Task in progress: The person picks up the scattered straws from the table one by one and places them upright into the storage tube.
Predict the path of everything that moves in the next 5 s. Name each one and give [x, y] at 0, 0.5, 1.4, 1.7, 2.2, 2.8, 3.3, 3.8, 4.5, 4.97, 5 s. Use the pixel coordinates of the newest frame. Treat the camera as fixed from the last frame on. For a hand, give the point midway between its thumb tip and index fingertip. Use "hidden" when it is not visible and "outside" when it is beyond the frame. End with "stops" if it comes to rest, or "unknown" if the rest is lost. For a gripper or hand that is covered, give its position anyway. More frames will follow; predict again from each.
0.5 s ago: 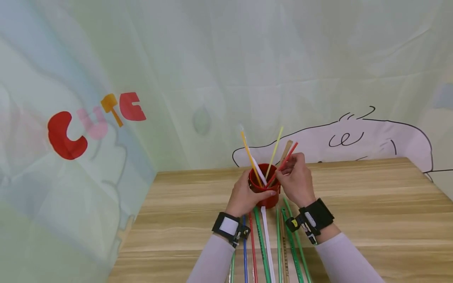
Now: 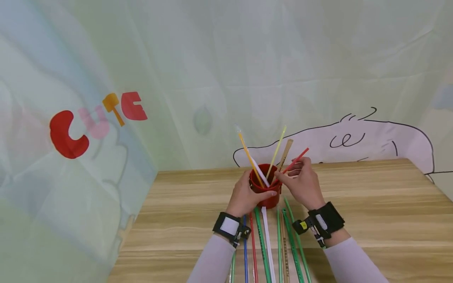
green straw in clear wrapper: [233, 259] [233, 259] [233, 259] [233, 259] [233, 259] [240, 240] [238, 237] [227, 216] [228, 149] [242, 155] [241, 155]
left hand: [258, 179] [257, 180] [257, 180] [256, 180] [237, 183] [228, 222] [225, 225] [213, 202] [215, 150] [233, 156] [234, 157]
right hand: [276, 167] [266, 177] [253, 180] stops

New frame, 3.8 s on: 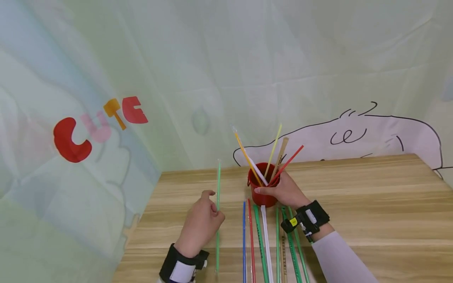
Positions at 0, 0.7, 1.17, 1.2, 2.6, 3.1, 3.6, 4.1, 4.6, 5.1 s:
green straw in clear wrapper: [218, 215] [214, 151] [232, 155] [232, 155] [243, 165] stops
left hand: [210, 202] [208, 151] [227, 156] [229, 157] [239, 169] [242, 178] [257, 178] stops
right hand: [250, 178] [249, 179] [249, 178] [248, 178] [252, 176] [251, 177] [251, 177] [251, 177] [250, 179] [274, 184]

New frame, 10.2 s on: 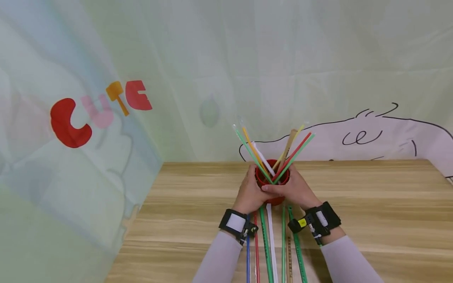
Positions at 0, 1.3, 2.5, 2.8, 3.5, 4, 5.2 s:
blue straw: [248, 244] [248, 244] [232, 216] [226, 186] [235, 145] [251, 160] [252, 161]
left hand: [264, 176] [238, 213] [224, 195] [216, 173] [225, 142] [244, 161] [245, 169]

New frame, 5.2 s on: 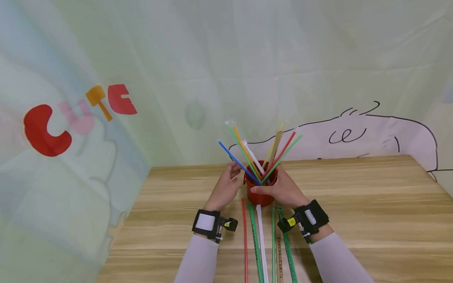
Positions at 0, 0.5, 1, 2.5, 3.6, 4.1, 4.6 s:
straw in green printed wrapper: [287, 247] [287, 247] [287, 247] [288, 248] [302, 221] [310, 175] [299, 145]
left hand: [234, 170] [256, 178] stops
right hand: [249, 175] [246, 176] [247, 175] [272, 228] [292, 199] [305, 163] [294, 142]

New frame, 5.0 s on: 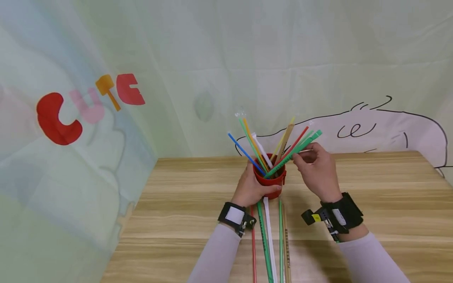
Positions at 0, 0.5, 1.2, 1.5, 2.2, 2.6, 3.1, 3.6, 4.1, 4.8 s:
red straw: [254, 237] [254, 237] [254, 237] [254, 237] [254, 237] [254, 237] [254, 237] [254, 235] [247, 231] [224, 172]
left hand: [263, 169] [263, 169] [264, 169] [263, 169] [263, 169] [261, 169] [242, 191] [245, 211] [239, 207] [211, 160]
right hand: [287, 152] [280, 159] [271, 159] [260, 166] [256, 167] stops

